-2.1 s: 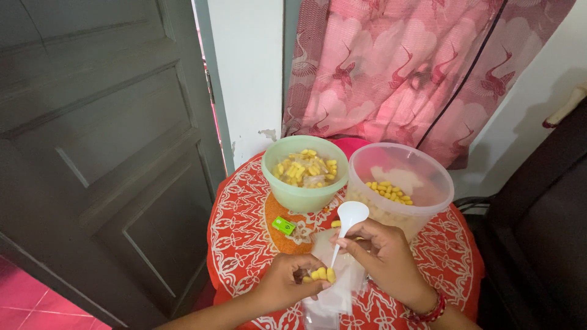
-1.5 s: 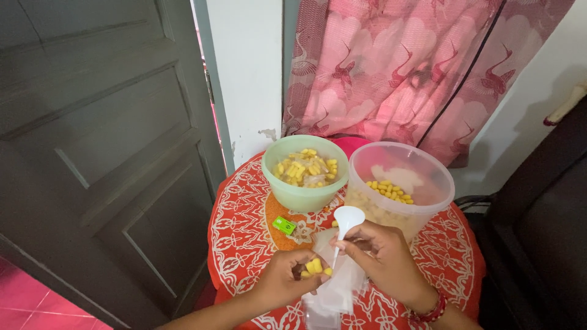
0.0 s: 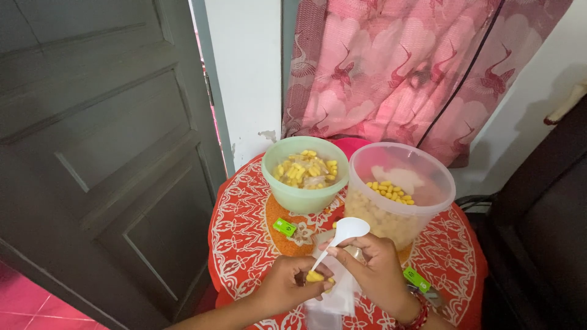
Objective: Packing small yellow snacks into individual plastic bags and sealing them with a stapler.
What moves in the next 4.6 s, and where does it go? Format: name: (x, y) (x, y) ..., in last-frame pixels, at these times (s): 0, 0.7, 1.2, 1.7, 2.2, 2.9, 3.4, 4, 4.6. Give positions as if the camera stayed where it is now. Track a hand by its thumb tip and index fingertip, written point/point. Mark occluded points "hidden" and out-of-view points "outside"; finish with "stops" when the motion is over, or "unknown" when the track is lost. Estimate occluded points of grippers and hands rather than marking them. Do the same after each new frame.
white plastic spoon: (341, 238) (344, 231) (340, 235) (345, 231) (410, 136) (385, 178) (373, 197) (405, 199) hidden
right hand: (334, 255)/(334, 250) (336, 249)/(339, 247) (335, 253)/(340, 251) (338, 250)/(345, 248) (418, 162)/(415, 149) (404, 194)/(408, 192) (391, 191)/(390, 192) (425, 196)/(424, 194) (394, 209)/(387, 213)

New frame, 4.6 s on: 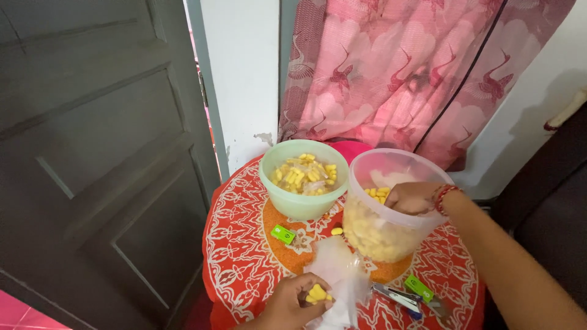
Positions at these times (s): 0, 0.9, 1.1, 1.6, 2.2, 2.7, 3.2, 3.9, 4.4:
white plastic spoon: hidden hidden hidden (406, 214) (423, 196) (386, 231) (370, 254) (368, 258) (405, 185)
small clear plastic bag of yellow snacks: (320, 291) (320, 291) (319, 291) (319, 288) (313, 273) (322, 279) (323, 281) (325, 282) (324, 275)
left hand: (327, 308)/(327, 296) (327, 308)/(327, 295) (327, 307)/(327, 295) (327, 305)/(327, 293) (322, 289)/(322, 278) (328, 302)/(328, 291) (328, 305)/(328, 295) (328, 305)/(327, 295) (329, 296)/(330, 284)
right hand: (396, 217)/(387, 222) (424, 215)/(432, 217) (421, 214)/(433, 217) (423, 205)/(428, 213) (448, 193)/(450, 203) (407, 226)/(409, 231) (393, 241)/(391, 248) (393, 245)/(389, 252) (432, 187)/(424, 194)

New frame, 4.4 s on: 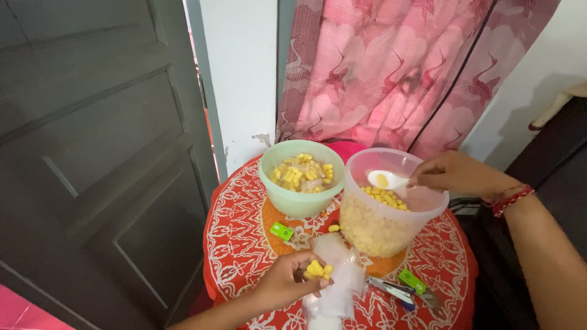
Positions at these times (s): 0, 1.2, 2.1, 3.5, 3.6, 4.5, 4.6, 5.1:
white plastic spoon: (395, 181) (387, 209) stops
small clear plastic bag of yellow snacks: (320, 267) (325, 285) (350, 313) (359, 319) (361, 321) (355, 316) (354, 313) (348, 309)
left hand: (324, 286)/(325, 275) (330, 297)/(330, 289) (347, 314)/(345, 308) (358, 314)/(357, 307) (359, 317)/(354, 313) (349, 304)/(352, 301) (351, 304)/(353, 300) (340, 295)/(349, 291)
right hand: (421, 182)/(414, 189) (336, 281)/(329, 263) (361, 303)/(357, 290) (376, 302)/(370, 286) (373, 302)/(368, 285) (370, 308)/(364, 296) (367, 304)/(364, 296) (363, 301)/(360, 291)

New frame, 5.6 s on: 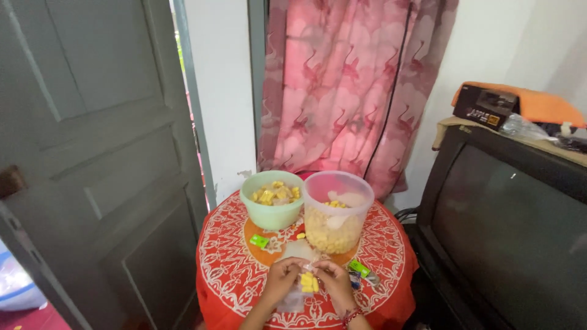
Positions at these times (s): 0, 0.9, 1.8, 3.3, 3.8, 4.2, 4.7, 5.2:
left hand: (297, 269)/(307, 264) (294, 271)/(304, 263) (295, 261)/(303, 257) (299, 276)/(306, 268) (303, 275)/(306, 265) (303, 275)/(306, 271) (307, 279)/(307, 273) (301, 273)/(304, 271)

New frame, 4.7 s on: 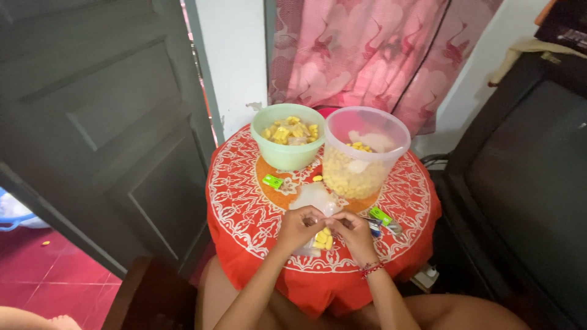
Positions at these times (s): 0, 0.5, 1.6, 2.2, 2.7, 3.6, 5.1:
left hand: (324, 224)/(325, 218) (317, 217)/(321, 215) (315, 213)/(320, 212) (313, 215)/(317, 207) (314, 219)/(320, 211) (320, 220)/(325, 214) (325, 222)/(329, 220)
right hand: (327, 222)/(327, 218) (331, 219)/(330, 218) (337, 215)/(334, 213) (338, 217)/(337, 212) (341, 219)/(339, 211) (336, 220)/(337, 214) (335, 220)/(335, 218)

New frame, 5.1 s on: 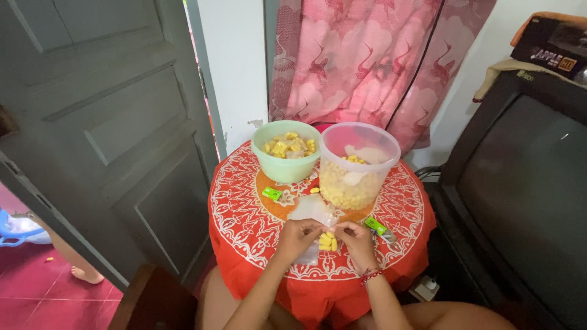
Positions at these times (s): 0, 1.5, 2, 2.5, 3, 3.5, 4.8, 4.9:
left hand: (321, 232)/(324, 230) (324, 236)/(322, 227) (321, 231)/(320, 230) (319, 232)/(321, 232) (318, 226)/(320, 228) (315, 225)/(320, 227) stops

